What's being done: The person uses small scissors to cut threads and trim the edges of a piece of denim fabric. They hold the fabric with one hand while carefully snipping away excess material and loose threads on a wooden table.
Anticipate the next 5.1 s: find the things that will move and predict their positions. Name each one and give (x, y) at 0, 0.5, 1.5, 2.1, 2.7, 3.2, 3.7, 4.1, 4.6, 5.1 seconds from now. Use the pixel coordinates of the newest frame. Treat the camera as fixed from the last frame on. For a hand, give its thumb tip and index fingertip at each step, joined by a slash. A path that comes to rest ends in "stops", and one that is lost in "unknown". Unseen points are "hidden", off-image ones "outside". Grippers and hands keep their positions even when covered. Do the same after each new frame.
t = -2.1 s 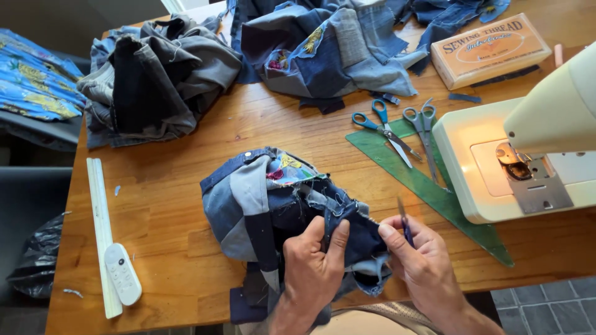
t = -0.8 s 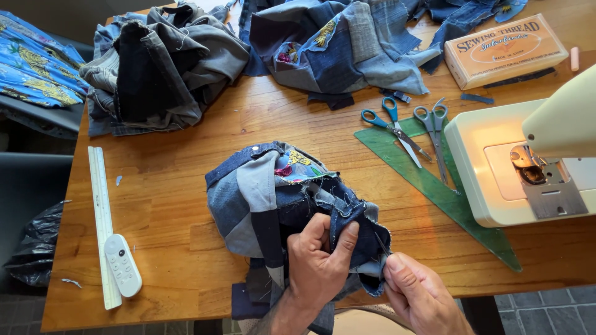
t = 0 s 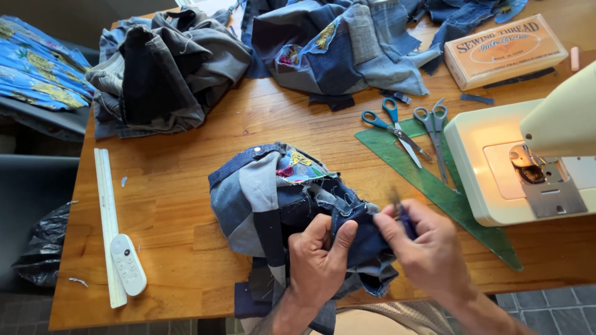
patchwork denim garment: (296, 214) (296, 215) (295, 214) (295, 213) (300, 230) (305, 227) stops
small blue thread snips: (403, 214) (414, 215) (389, 247) (390, 243) (389, 237) (393, 237) (392, 234) (397, 233) (393, 230) (396, 226)
left hand: (353, 225)/(334, 248) (355, 226)/(333, 252) (356, 225)/(332, 250) (354, 224)/(337, 235) (380, 208)/(378, 209) (379, 201)/(373, 208) (381, 201)/(370, 207) (379, 200)/(367, 204) stops
right hand: (381, 221)/(379, 224) (391, 221)/(391, 228) (394, 258)/(409, 289) (395, 251)/(407, 289) (394, 246)/(409, 284) (398, 249)/(412, 285) (398, 243)/(416, 278) (406, 247)/(420, 280) (401, 240)/(422, 277) (404, 241)/(422, 276)

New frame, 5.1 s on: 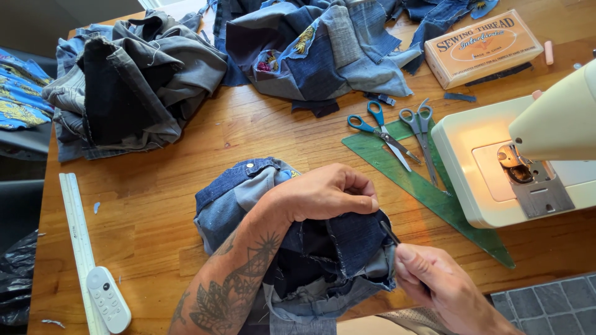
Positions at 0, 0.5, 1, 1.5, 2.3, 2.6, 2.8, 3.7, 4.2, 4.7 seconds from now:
small blue thread snips: (392, 235) (421, 253) (413, 241) (406, 233) (402, 230) (402, 230) (401, 229) (398, 227) stops
left hand: (374, 207)/(365, 214) (362, 211)/(376, 227) (366, 230)/(387, 212) (366, 230)/(387, 209) (366, 232)/(386, 210) (365, 230)/(385, 209) (365, 230)/(385, 209) stops
right hand: (402, 251)/(422, 285) (412, 266)/(420, 241) (407, 248)/(412, 220) (404, 241)/(405, 215) (405, 242)/(405, 216) (403, 240)/(403, 216) (403, 240)/(401, 216) (400, 239)/(399, 214) stops

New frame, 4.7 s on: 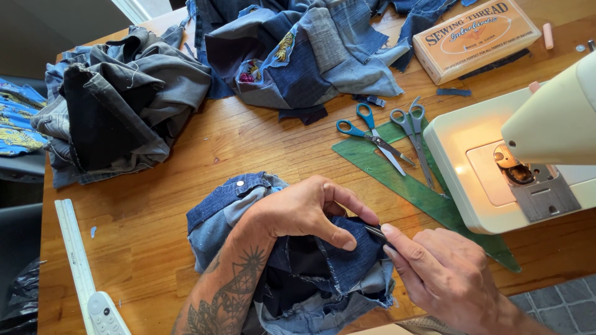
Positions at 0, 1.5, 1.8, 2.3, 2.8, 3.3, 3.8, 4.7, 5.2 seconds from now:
patchwork denim garment: (292, 257) (293, 257) (291, 256) (265, 230) (276, 261) (275, 261) (288, 249) (288, 199) (281, 189)
small blue thread snips: (384, 236) (386, 239) (390, 242) (423, 227) (435, 313) (412, 241) (460, 213) (474, 192) (489, 152)
left hand: (353, 247)/(376, 223) (353, 250)/(378, 223) (351, 253)/(379, 225) (350, 268)/(379, 197) (338, 268)/(309, 301) (330, 294)/(316, 312) (333, 284)/(332, 289) (383, 310)/(346, 251) (271, 264)/(253, 270)
right hand: (389, 250)/(383, 226) (391, 252)/(387, 226) (390, 252)/(390, 227) (369, 248)/(413, 249) (373, 287)/(420, 312) (361, 267)/(397, 265) (389, 232)/(425, 240) (383, 201)/(424, 215) (393, 159)/(444, 177)

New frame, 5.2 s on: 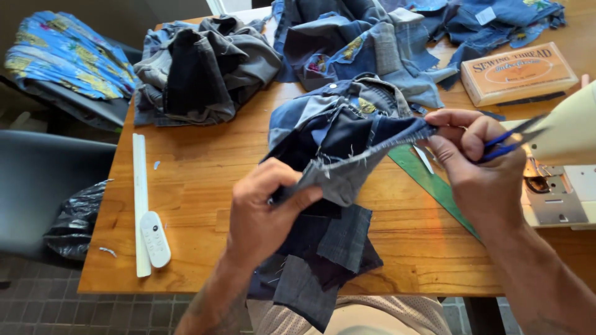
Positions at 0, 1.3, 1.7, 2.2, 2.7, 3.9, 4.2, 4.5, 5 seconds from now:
patchwork denim garment: (340, 140) (317, 148) (319, 181) (313, 184) (311, 174) (302, 202) stops
small blue thread snips: (510, 140) (505, 110) (466, 113) (437, 155) (429, 197) (418, 218) (413, 211) (420, 235) (444, 273)
left hand: (322, 191)/(306, 193) (238, 127)/(229, 121) (358, 135)/(337, 139) (323, 121)/(315, 132) (323, 182)/(316, 185) (309, 263)/(319, 272) (308, 263)/(319, 256) (337, 251)/(318, 243) (323, 246)/(310, 233)
right hand: (430, 140)/(471, 155) (417, 122)/(469, 138) (384, 140)/(438, 143) (367, 170)/(423, 166) (369, 208)/(411, 202) (359, 242)/(397, 240) (360, 240)/(397, 237) (358, 246)/(397, 248) (369, 262)/(413, 263)

